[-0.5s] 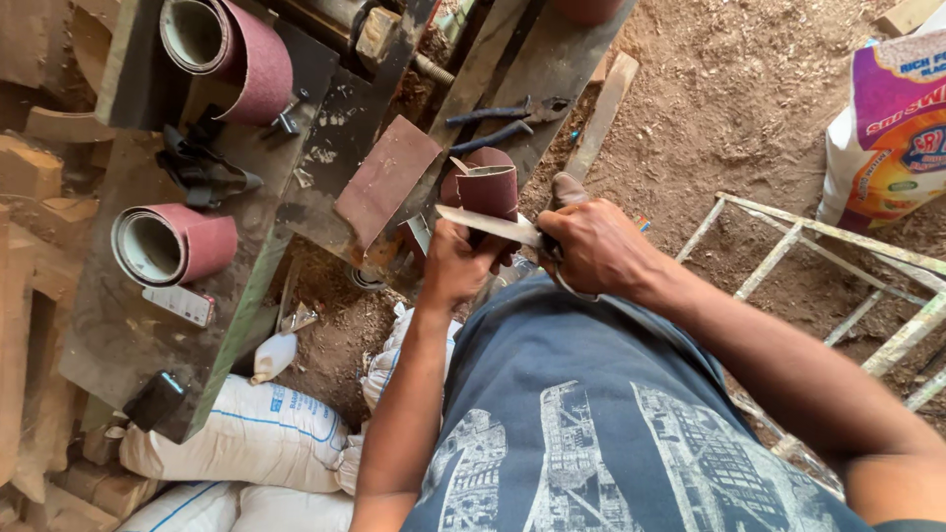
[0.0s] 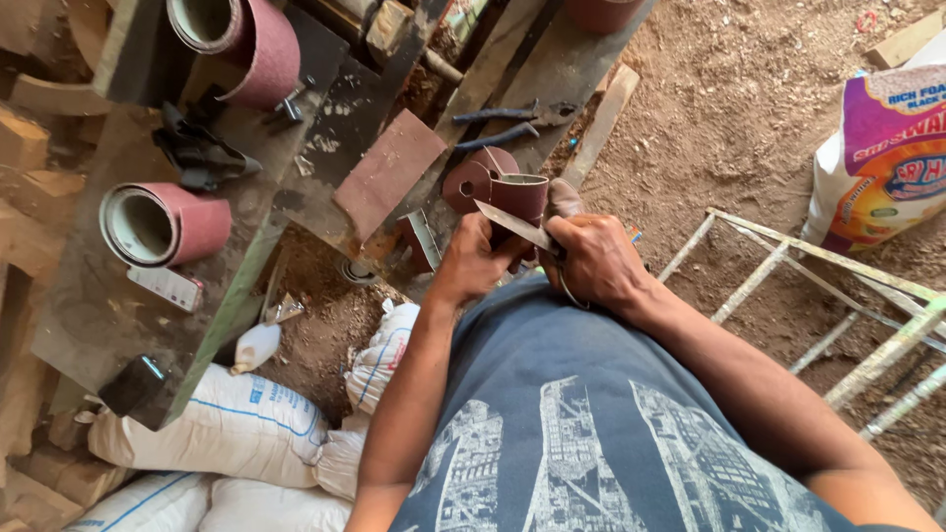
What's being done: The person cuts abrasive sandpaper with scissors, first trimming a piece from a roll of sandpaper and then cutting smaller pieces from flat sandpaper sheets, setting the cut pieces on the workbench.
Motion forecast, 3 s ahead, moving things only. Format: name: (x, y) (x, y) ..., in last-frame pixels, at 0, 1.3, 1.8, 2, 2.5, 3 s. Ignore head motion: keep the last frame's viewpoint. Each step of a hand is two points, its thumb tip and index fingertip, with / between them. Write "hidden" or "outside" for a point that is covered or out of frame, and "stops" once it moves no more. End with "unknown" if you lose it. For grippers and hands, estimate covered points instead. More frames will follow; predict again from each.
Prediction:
large metal scissors: (538, 236) (546, 243) (574, 178) (563, 155) (502, 156) (554, 203)
folded maroon sandpaper piece: (517, 201) (526, 216) (478, 186) (475, 211) (461, 216) (507, 262)
left hand: (530, 241)/(532, 231) (542, 253)/(549, 243) (486, 208)/(496, 185) (466, 220)/(486, 181) (472, 247)/(471, 208) (504, 267)/(495, 261)
right hand: (548, 252)/(564, 248) (546, 251)/(560, 231) (549, 207)/(552, 190) (520, 203)/(534, 171) (475, 220)/(492, 178) (509, 253)/(546, 242)

